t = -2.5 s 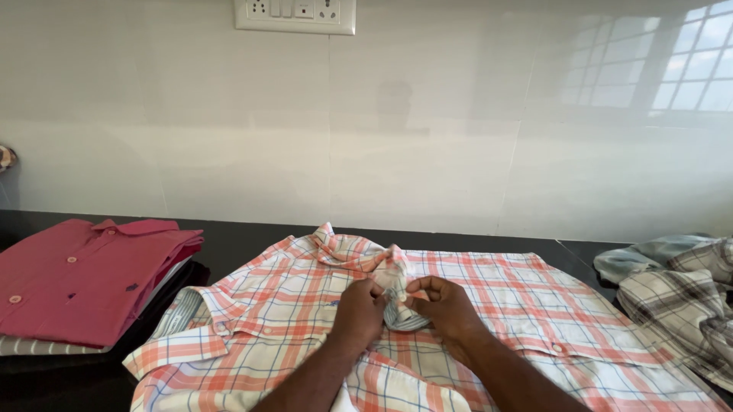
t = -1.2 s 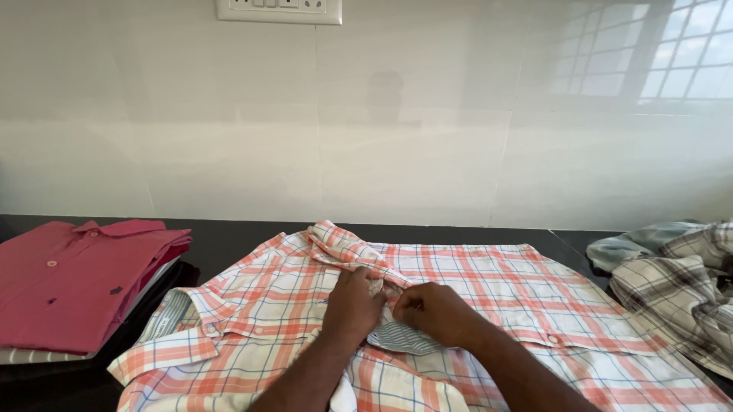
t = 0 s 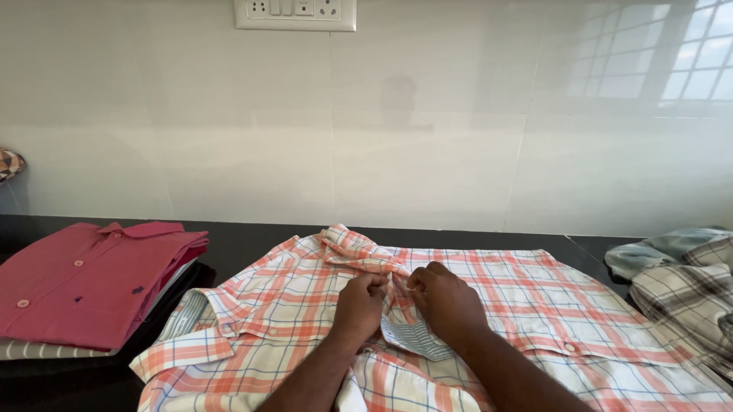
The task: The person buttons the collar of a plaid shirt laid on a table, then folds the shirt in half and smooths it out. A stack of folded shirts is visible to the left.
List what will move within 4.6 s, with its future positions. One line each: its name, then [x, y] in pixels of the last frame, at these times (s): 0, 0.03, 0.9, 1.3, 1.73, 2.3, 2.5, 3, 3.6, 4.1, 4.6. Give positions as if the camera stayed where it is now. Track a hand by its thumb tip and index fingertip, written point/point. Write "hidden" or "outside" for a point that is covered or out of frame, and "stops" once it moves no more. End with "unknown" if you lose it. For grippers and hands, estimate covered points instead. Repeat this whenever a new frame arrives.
left hand: [386, 287]/[387, 283] [386, 287]/[387, 283] [391, 289]/[393, 278] [394, 293]/[395, 280] [397, 298]/[397, 280] [392, 293]/[390, 276] [394, 297]/[391, 277] [397, 295]/[390, 277] [394, 298]/[392, 279] [404, 302]/[399, 285] [399, 305]/[406, 283]
right hand: [413, 292]/[416, 288] [412, 293]/[415, 288] [406, 297]/[411, 292] [406, 298]/[406, 295] [406, 299]/[410, 296] [406, 301]/[411, 297] [406, 299]/[409, 298] [407, 298]/[411, 298] [407, 302]/[410, 302] [404, 296]/[406, 303] [399, 299]/[407, 309]

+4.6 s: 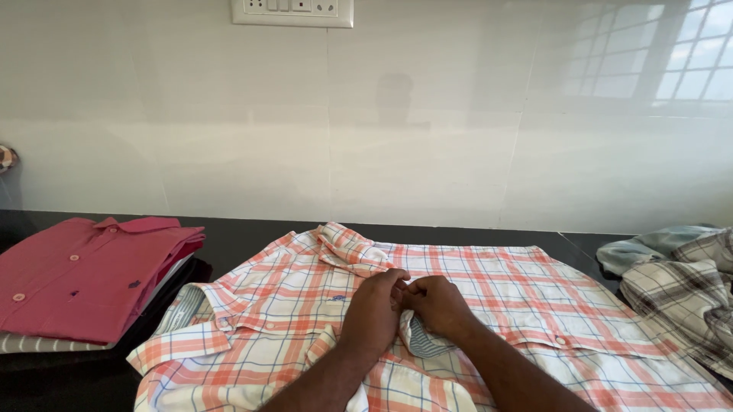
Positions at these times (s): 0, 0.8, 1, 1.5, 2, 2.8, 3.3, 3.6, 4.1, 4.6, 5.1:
left hand: [397, 300]/[405, 279] [398, 302]/[392, 300] [395, 304]/[393, 297] [397, 302]/[395, 301] [394, 300]/[395, 292] [397, 289]/[394, 291] [393, 288]/[384, 286] [401, 286]/[395, 286] [402, 290]/[392, 289] [393, 281]/[390, 282] [400, 284]/[396, 282]
right hand: [397, 295]/[406, 304] [402, 294]/[407, 301] [401, 294]/[406, 300] [404, 291]/[408, 303] [403, 289]/[405, 298] [404, 289]/[404, 299] [403, 286]/[403, 292] [407, 281]/[407, 285] [408, 284]/[409, 289] stops

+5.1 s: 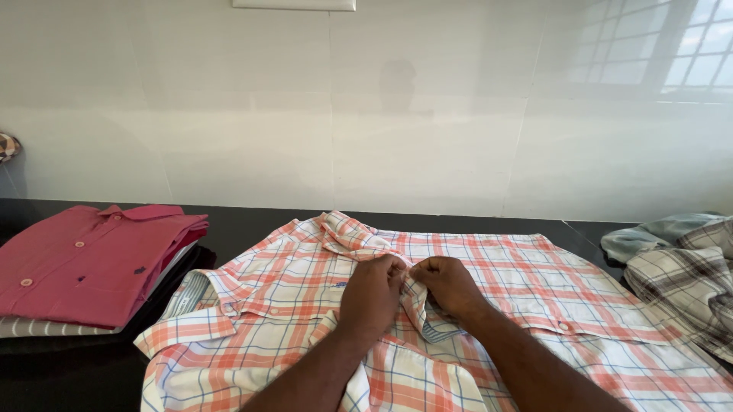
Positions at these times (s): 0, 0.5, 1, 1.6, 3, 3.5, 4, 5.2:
left hand: [404, 273]/[401, 270] [401, 283]/[404, 272] [410, 283]/[405, 277] [404, 282]/[404, 280] [412, 324]/[405, 310] [436, 299]/[432, 275] [444, 314]/[435, 289] [417, 283]/[415, 282]
right hand: [415, 270]/[413, 281] [416, 271]/[412, 281] [414, 272]/[412, 289] [412, 276]/[414, 282] [452, 324]/[446, 314] [439, 280]/[438, 278] [465, 337]/[457, 315] [442, 300]/[441, 292]

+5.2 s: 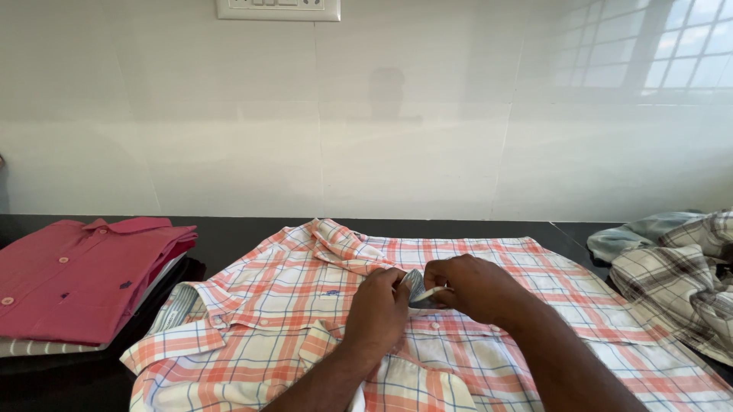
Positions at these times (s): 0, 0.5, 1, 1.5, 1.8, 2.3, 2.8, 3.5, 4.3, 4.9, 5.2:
left hand: [407, 286]/[405, 286] [411, 290]/[413, 293] [419, 292]/[417, 291] [419, 302]/[415, 290] [419, 302]/[417, 289] [413, 296]/[414, 284] [414, 299]/[416, 288] [410, 292]/[413, 288] [404, 278]/[412, 267] [403, 277]/[407, 279] [403, 273]/[400, 278]
right hand: [432, 304]/[431, 295] [433, 298]/[433, 297] [433, 294]/[437, 289] [433, 300]/[438, 293] [432, 272]/[430, 275] [433, 287]/[426, 282] [430, 294]/[428, 291] [426, 296]/[423, 286] [425, 281]/[422, 269] [420, 286]/[415, 272] [416, 288]/[414, 273]

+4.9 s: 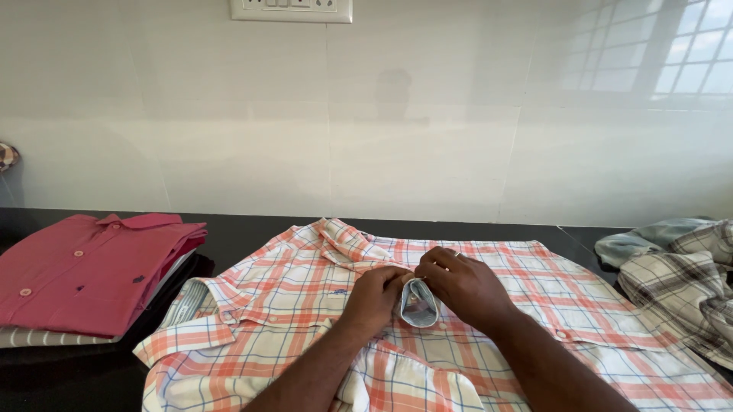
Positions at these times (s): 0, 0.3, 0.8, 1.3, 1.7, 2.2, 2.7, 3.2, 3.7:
left hand: [409, 277]/[413, 280] [409, 273]/[406, 278] [408, 271]/[398, 281] [398, 268]/[400, 273] [362, 279]/[367, 277] [318, 269]/[334, 253] [327, 284]/[307, 253] [329, 275]/[316, 242] [343, 371]/[346, 323]
right hand: [426, 286]/[421, 273] [421, 289]/[420, 274] [423, 282]/[421, 272] [426, 278]/[413, 285] [427, 290]/[424, 310] [467, 267]/[466, 254] [530, 278]/[535, 258] [522, 266]/[539, 251] [447, 340]/[444, 333]

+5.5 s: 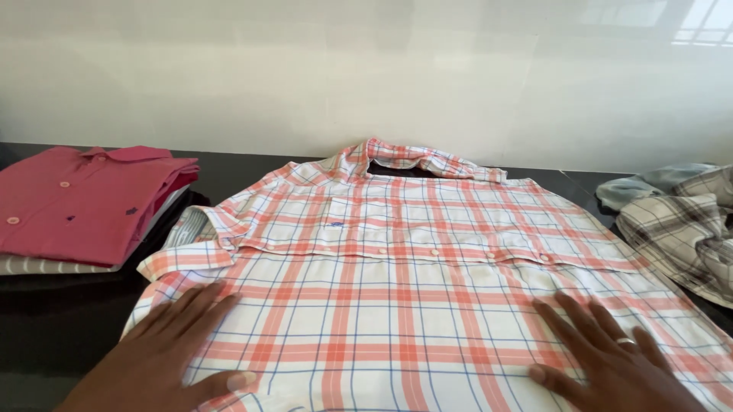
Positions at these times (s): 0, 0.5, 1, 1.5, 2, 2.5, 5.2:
white and coral plaid shirt: [419, 269] [419, 269] [419, 269] [419, 269] [419, 269] [419, 269] [397, 275]
left hand: [246, 377]/[224, 298] [288, 327]/[277, 265] [273, 276]/[274, 260] [346, 233]/[345, 204] [308, 211]/[292, 194] [352, 190]/[355, 176] [217, 205]/[211, 209]

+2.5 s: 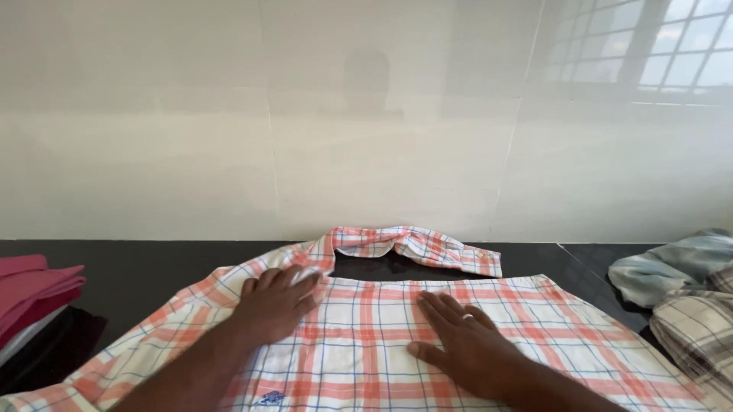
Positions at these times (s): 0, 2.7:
white and coral plaid shirt: [387, 375] [381, 411]
left hand: [314, 294]/[319, 270] [114, 335]/[109, 337]
right hand: [412, 342]/[422, 300] [648, 327]/[640, 315]

